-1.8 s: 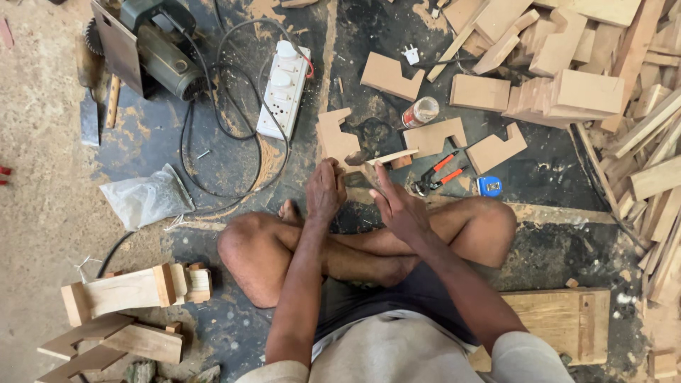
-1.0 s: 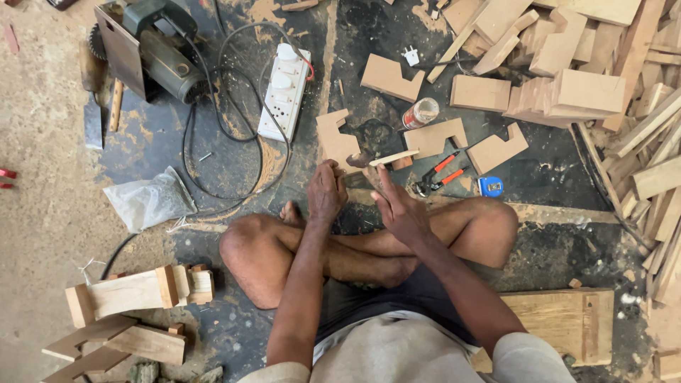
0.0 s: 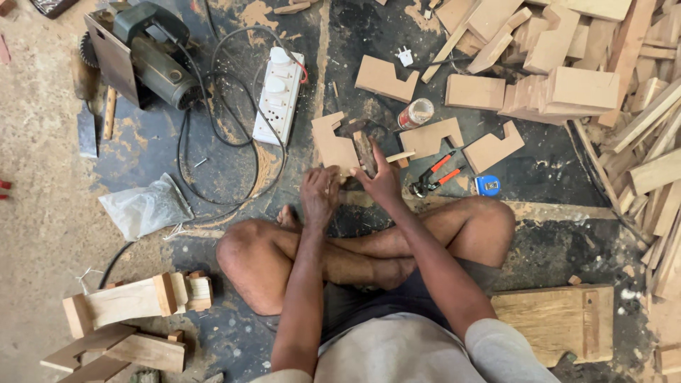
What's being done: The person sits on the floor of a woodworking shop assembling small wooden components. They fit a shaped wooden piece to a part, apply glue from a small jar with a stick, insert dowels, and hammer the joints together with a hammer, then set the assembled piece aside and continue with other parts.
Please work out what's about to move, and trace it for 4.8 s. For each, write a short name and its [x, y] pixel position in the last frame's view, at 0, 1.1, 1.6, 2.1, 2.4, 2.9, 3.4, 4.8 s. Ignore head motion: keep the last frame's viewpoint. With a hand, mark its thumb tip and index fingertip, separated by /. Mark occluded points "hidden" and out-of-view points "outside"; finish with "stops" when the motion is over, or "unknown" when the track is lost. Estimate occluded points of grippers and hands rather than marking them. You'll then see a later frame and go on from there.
wooden-handled hammer: [363, 147] [361, 149] [361, 147] [361, 147] [361, 147] [361, 147] [361, 148] [365, 178]
left hand: [337, 177]/[337, 168] [336, 188]/[332, 174] [328, 181]/[331, 169] [334, 187]/[328, 175] [325, 180]/[323, 174] [340, 164]/[333, 159] stops
right hand: [349, 168]/[371, 132] [349, 169]/[367, 133] [347, 167]/[366, 131] [347, 167]/[366, 133] [347, 167]/[366, 132] [348, 167]/[365, 131] [348, 168]/[366, 133] [373, 203]/[375, 174]

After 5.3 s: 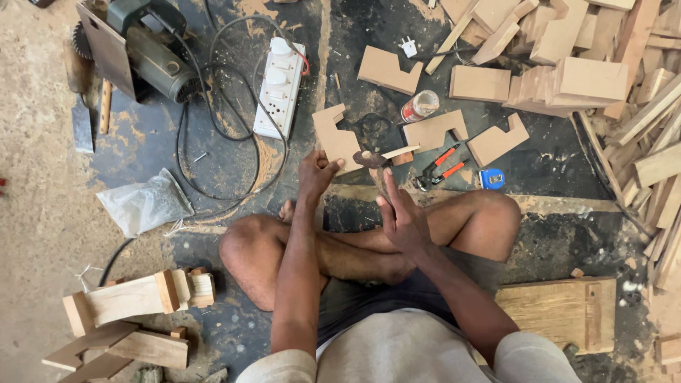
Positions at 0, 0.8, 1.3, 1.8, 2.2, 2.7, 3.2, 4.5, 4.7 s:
wooden-handled hammer: [378, 176] [368, 188] [367, 186] [371, 182] [375, 137] [368, 136] stops
left hand: [343, 161]/[334, 160] [342, 160]/[335, 158] [343, 160]/[336, 157] [342, 161]/[336, 157] [344, 160]/[337, 156] [331, 164]/[322, 148] [340, 174]/[338, 161] [334, 175]/[338, 161] [335, 179]/[334, 163]
right hand: [380, 200]/[389, 171] [367, 206]/[375, 179] [369, 205]/[374, 180] [372, 202]/[382, 175] [357, 162]/[386, 123] [354, 159]/[375, 118] stops

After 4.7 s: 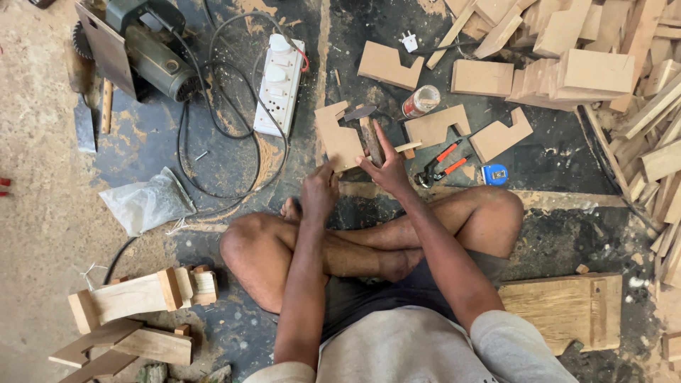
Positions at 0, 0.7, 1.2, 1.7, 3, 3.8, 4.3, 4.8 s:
wooden-handled hammer: [369, 133] [368, 133] [368, 134] [368, 134] [365, 179] [361, 179] [372, 178] [389, 184]
left hand: [335, 176]/[334, 160] [335, 178]/[331, 168] [334, 151]/[318, 140] [346, 154]/[339, 148] [343, 158]/[337, 152] stops
right hand: [356, 158]/[376, 118] [356, 158]/[375, 118] [355, 157]/[375, 117] [354, 156]/[373, 115] [371, 201]/[375, 172] [367, 203]/[372, 174] [373, 200]/[384, 172] [383, 198]/[402, 173]

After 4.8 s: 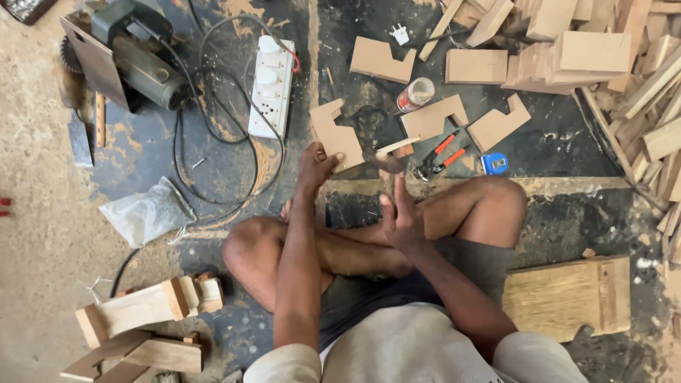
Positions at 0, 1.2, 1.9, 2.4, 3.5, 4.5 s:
wooden-handled hammer: [387, 180] [359, 174] [359, 174] [381, 180] [356, 179] [358, 176]
right hand: [383, 195]/[400, 169] [369, 202]/[371, 171] [370, 204]/[369, 174] [378, 199]/[391, 174] [368, 202]/[367, 173] [369, 203]/[363, 175]

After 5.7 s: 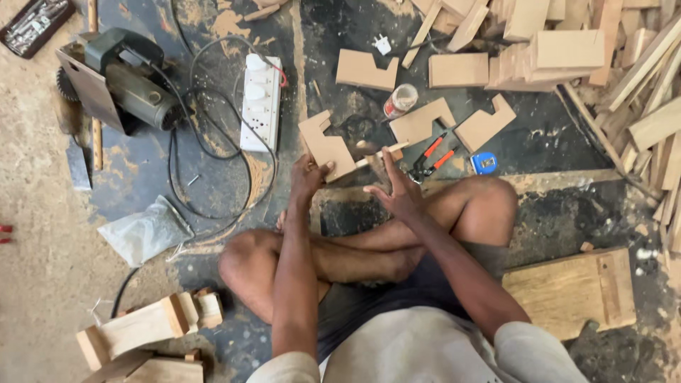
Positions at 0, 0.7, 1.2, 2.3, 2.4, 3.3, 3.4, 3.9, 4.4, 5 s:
wooden-handled hammer: [376, 165] [359, 150] stops
left hand: [332, 162]/[327, 159] [332, 164]/[326, 161] [329, 165]/[312, 156] [369, 217]/[366, 216] [367, 213]/[364, 209] [360, 210]/[359, 204] [358, 204]/[360, 198] [334, 169]/[339, 163] [339, 169]/[343, 164] [336, 171]/[337, 164]
right hand: [365, 190]/[388, 148] [351, 170]/[367, 126] [357, 169]/[371, 126] stops

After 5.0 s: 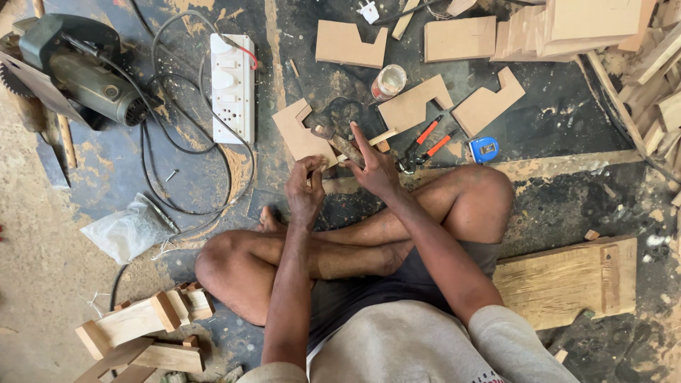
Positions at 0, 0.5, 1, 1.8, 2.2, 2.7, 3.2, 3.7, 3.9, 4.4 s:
wooden-handled hammer: [340, 144] [340, 143] [355, 167] [348, 170] [347, 173] [352, 174] [358, 182] [359, 170] [368, 175] [358, 165]
left hand: [316, 167]/[315, 160] [321, 168]/[317, 163] [324, 168]/[317, 162] [323, 168]/[317, 161] [324, 171]/[319, 163] [325, 167]/[318, 162] [325, 167]/[319, 161] [325, 166]/[318, 161] [308, 168]/[296, 154] [322, 154]/[310, 145]
right hand: [343, 162]/[356, 120] [342, 164]/[356, 121] [370, 190]/[371, 158] [367, 198]/[359, 168] [366, 201]/[357, 173] [368, 200]/[366, 173] [370, 200]/[370, 176] [369, 196]/[371, 166] [377, 203]/[382, 176] [352, 190]/[380, 150]

